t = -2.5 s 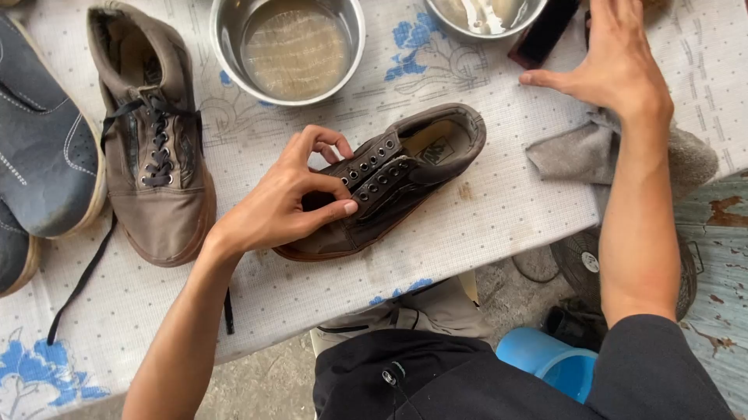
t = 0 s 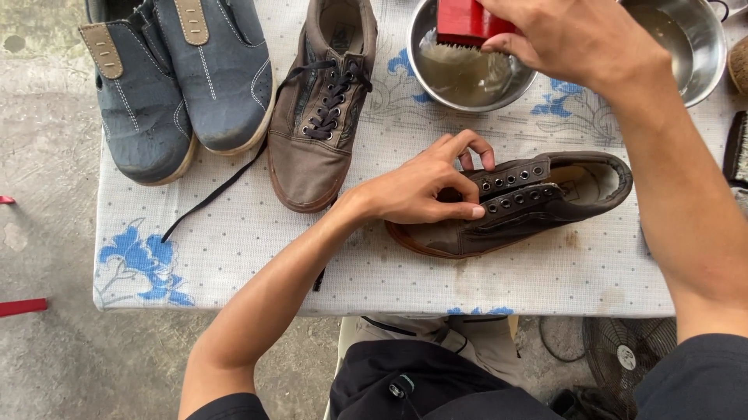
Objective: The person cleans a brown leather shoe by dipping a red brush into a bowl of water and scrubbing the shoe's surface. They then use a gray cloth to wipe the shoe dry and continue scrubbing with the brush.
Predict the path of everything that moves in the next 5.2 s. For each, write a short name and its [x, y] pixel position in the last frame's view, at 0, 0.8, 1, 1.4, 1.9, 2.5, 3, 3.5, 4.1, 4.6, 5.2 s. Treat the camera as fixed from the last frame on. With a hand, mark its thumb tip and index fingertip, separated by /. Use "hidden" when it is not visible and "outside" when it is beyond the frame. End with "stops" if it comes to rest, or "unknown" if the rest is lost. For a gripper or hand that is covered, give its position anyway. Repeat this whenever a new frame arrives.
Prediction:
red scrubbing brush: [477, 22] [490, 31] [489, 33] [491, 13] outside outside outside outside outside outside outside
left hand: [484, 218]/[464, 221] [485, 223]/[526, 205] [485, 224]/[527, 202] [485, 225]/[525, 205] [472, 224]/[512, 208] [470, 232]/[503, 216] stops
right hand: [494, 51]/[494, 7] [500, 46]/outside [497, 50]/outside unknown

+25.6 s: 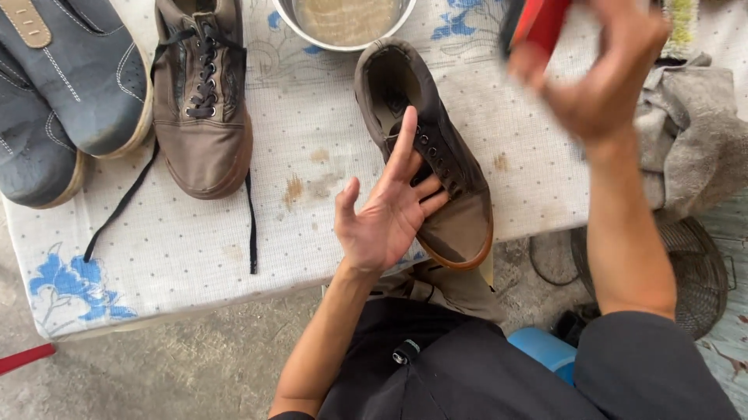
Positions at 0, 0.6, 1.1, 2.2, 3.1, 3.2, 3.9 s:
red scrubbing brush: [538, 26] [468, 134] [491, 128] [447, 113] [454, 146] [461, 162] [461, 156]
left hand: [357, 179]/[413, 110] [348, 191]/[420, 108] [347, 190]/[422, 108] [329, 189]/[418, 112] [313, 185]/[401, 107] [314, 186]/[402, 104] [324, 187]/[407, 107]
right hand: [520, 66]/outside [428, 178]/[466, 104] [451, 159]/[491, 97] [439, 150]/[427, 95] [470, 191]/[426, 102] [493, 199]/[430, 122] [470, 204]/[457, 95]

